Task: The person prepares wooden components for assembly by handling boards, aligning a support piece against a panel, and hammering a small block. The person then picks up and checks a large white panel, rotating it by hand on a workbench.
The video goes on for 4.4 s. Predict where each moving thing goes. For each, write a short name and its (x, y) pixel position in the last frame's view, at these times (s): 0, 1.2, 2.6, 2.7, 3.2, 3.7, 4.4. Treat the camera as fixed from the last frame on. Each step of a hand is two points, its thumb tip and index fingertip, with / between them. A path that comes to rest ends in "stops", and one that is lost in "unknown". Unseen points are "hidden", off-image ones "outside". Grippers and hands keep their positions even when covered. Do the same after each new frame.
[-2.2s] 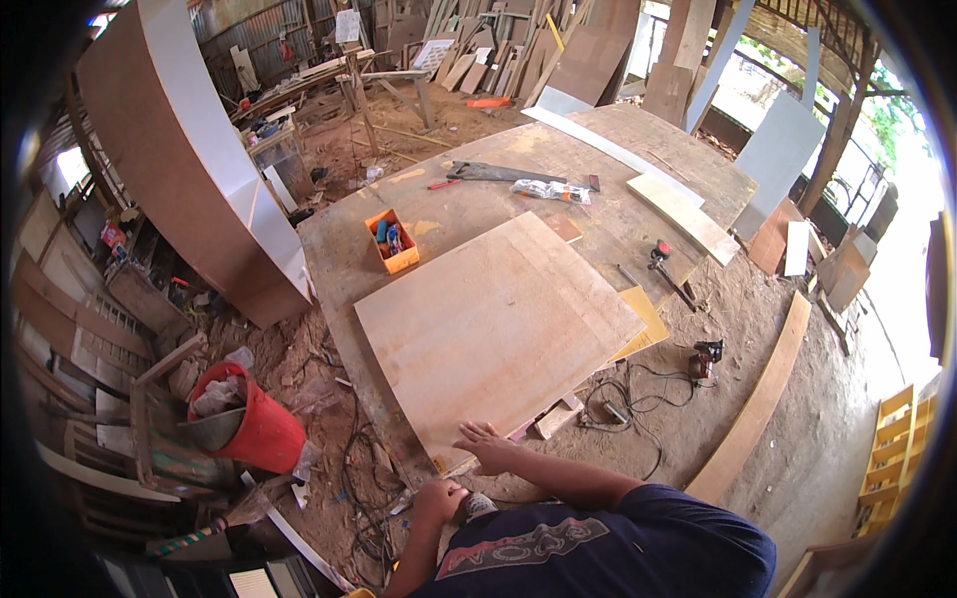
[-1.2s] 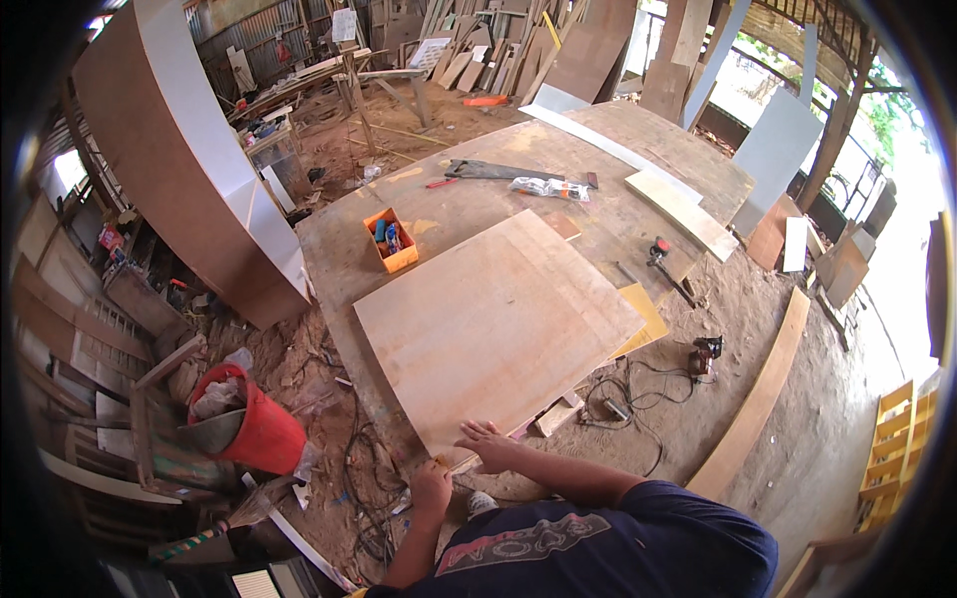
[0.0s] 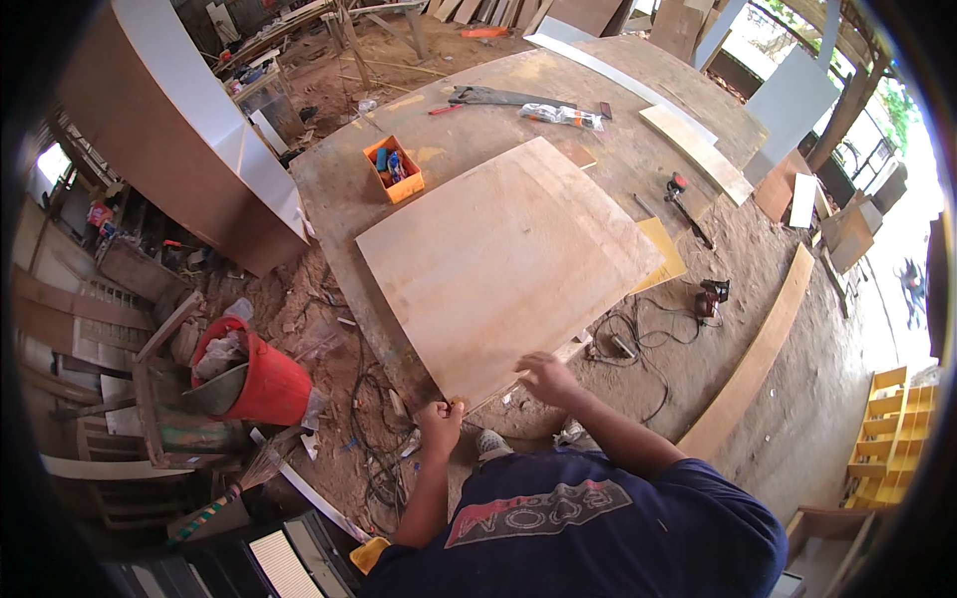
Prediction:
large plywood panel with one white face: (502, 269) (531, 255) (453, 144) (456, 144) (450, 147) (436, 150) (437, 147)
left hand: (459, 405)/(450, 409) (457, 406)/(471, 414) (355, 223)/(312, 207) (372, 223)/(326, 206) (337, 215)/(327, 209) (312, 227)/(313, 213) (328, 233)/(331, 219)
right hand: (522, 381)/(521, 370) (610, 325)/(597, 303) (499, 73)/(506, 43) (498, 74)/(505, 44) (501, 76)/(510, 44) (495, 74)/(503, 43) (493, 72)/(502, 42)

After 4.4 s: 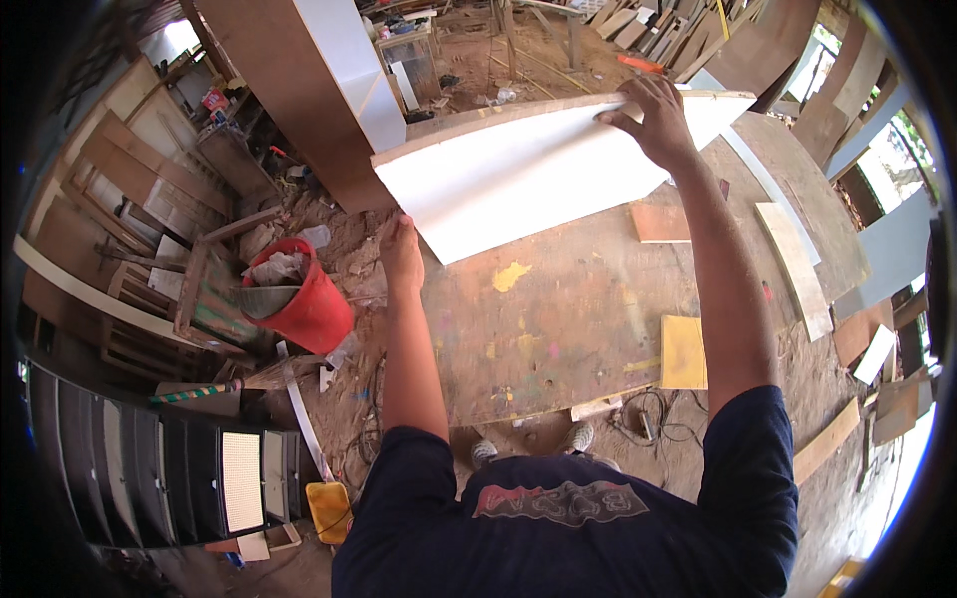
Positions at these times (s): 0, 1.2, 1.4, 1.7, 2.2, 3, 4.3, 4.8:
large plywood panel with one white face: (526, 173) (526, 170) (532, 167) (553, 164) (578, 160) (605, 164) (596, 198) (601, 301)
left hand: (400, 214)/(410, 201) (457, 263)/(446, 245) (454, 264)/(441, 242) (442, 226)/(414, 189) (383, 145)/(370, 146) (375, 165)/(359, 166) (427, 246)/(401, 237) (530, 440)/(517, 416)
right hand: (604, 117)/(625, 87) (595, 110)/(617, 78) (590, 113)/(613, 79) (590, 111)/(611, 72) (631, 114)/(637, 70) (689, 125)/(685, 91) (661, 268)/(645, 258) (628, 364)/(612, 364)

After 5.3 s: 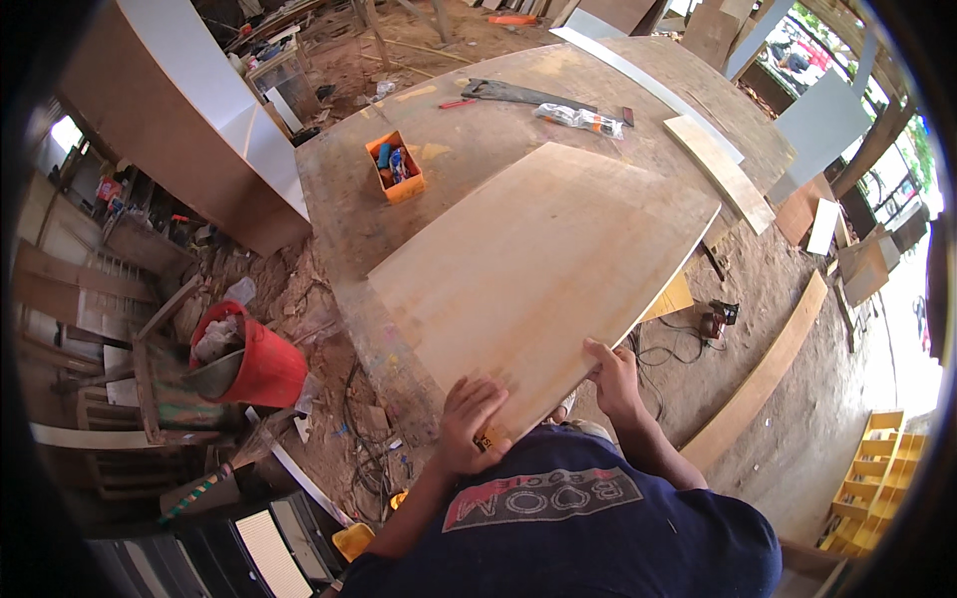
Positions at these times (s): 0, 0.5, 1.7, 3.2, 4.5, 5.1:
large plywood panel with one white face: (535, 272) (552, 262) (562, 227) (573, 242) (589, 270) (587, 229)
left hand: (508, 434)/(500, 394) (503, 390)/(482, 339) (476, 350)/(454, 318) (485, 357)/(483, 323) (506, 328)/(489, 294) (500, 397)/(472, 319)
right hand: (590, 343)/(580, 340) (648, 258)/(629, 267) (646, 181)/(616, 216) (666, 210)/(639, 246) (684, 277)/(656, 286) (639, 226)/(620, 221)

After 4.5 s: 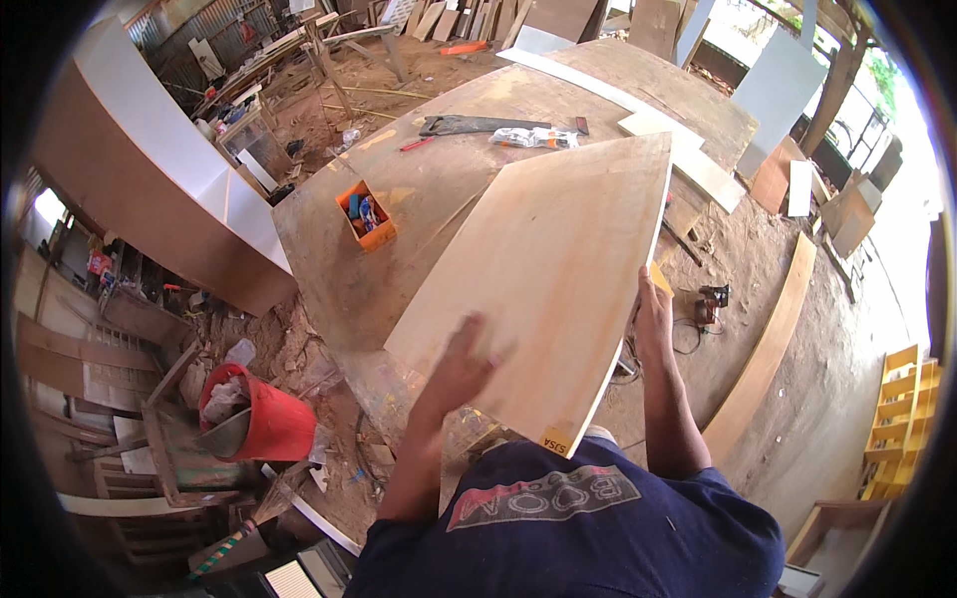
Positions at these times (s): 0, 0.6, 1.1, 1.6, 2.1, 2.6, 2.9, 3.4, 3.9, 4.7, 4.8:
large plywood panel with one white face: (550, 284) (529, 248) (489, 191) (513, 180) (520, 153) (552, 181) (541, 237) (546, 281) (550, 302) (536, 301) (534, 302)
left hand: (482, 354)/(462, 324) (477, 419)/(437, 352) (379, 360)/(351, 339) (399, 387)/(364, 367) (303, 370)/(257, 400) (455, 379)/(457, 384) (477, 375)/(496, 382) (477, 384)/(487, 390) (480, 386)/(490, 393) (489, 390)/(499, 394) (489, 393)/(500, 397)
right hand: (645, 271)/(620, 286) (581, 234)/(565, 232) (529, 193)/(538, 146) (601, 79)/(592, 73) (610, 48)/(601, 44) (647, 58)/(645, 65) (669, 113)/(665, 124) (676, 214)/(673, 219) (662, 285)/(658, 295) (657, 331)/(651, 337) (653, 328)/(646, 335)

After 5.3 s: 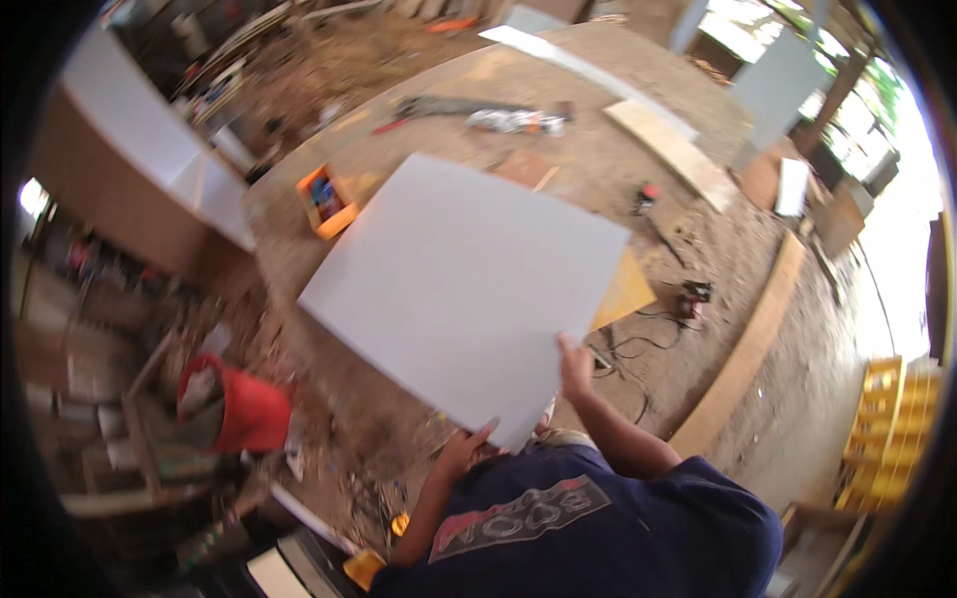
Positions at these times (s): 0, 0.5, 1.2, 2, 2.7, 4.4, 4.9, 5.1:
large plywood panel with one white face: (467, 284) (448, 296) (439, 305) (439, 308) (442, 302) (470, 291) (504, 301) (493, 299)
left hand: (492, 435)/(492, 422) (457, 464)/(453, 469) (468, 457)/(469, 468) (469, 457)/(468, 468) (469, 458)/(457, 468) (471, 441)/(464, 441) (425, 408)/(415, 406) (389, 369)/(364, 362)
right hand: (558, 337)/(558, 351) (511, 388)/(522, 399) (523, 386)/(533, 400) (520, 385)/(525, 400) (567, 336)/(568, 338) (608, 299)/(592, 295) (607, 393)/(586, 393) (545, 417)/(523, 429)

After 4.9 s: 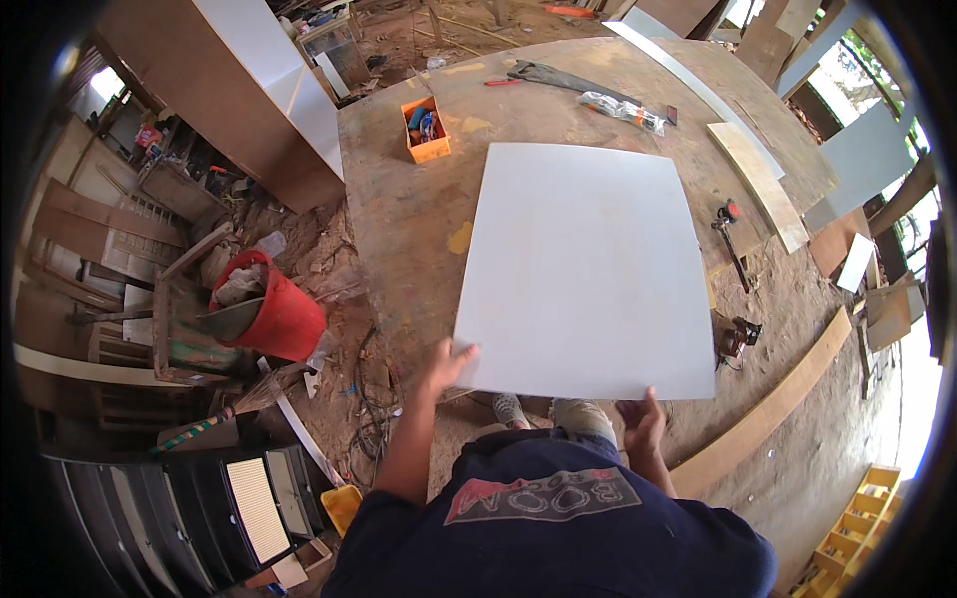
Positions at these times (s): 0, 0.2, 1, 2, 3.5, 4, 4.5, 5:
large plywood panel with one white face: (583, 266) (573, 262) (572, 260) (578, 297) (581, 260) (570, 261) (556, 252) (542, 251)
small yellow board: (694, 286) (694, 286) (681, 285) (759, 214) stops
left hand: (475, 348)/(464, 345) (451, 300)/(428, 286) (616, 395)/(602, 377) (589, 455)/(606, 420) (539, 392)/(537, 358) (498, 423)/(468, 425) (483, 395)/(470, 394) (489, 391)/(466, 387)
right hand: (652, 387)/(632, 381) (586, 393)/(560, 399) (706, 305)/(715, 309) (710, 230)/(709, 243) (703, 294)/(695, 303) (702, 284)/(694, 292) (695, 282)/(700, 292) (593, 310)/(601, 280)

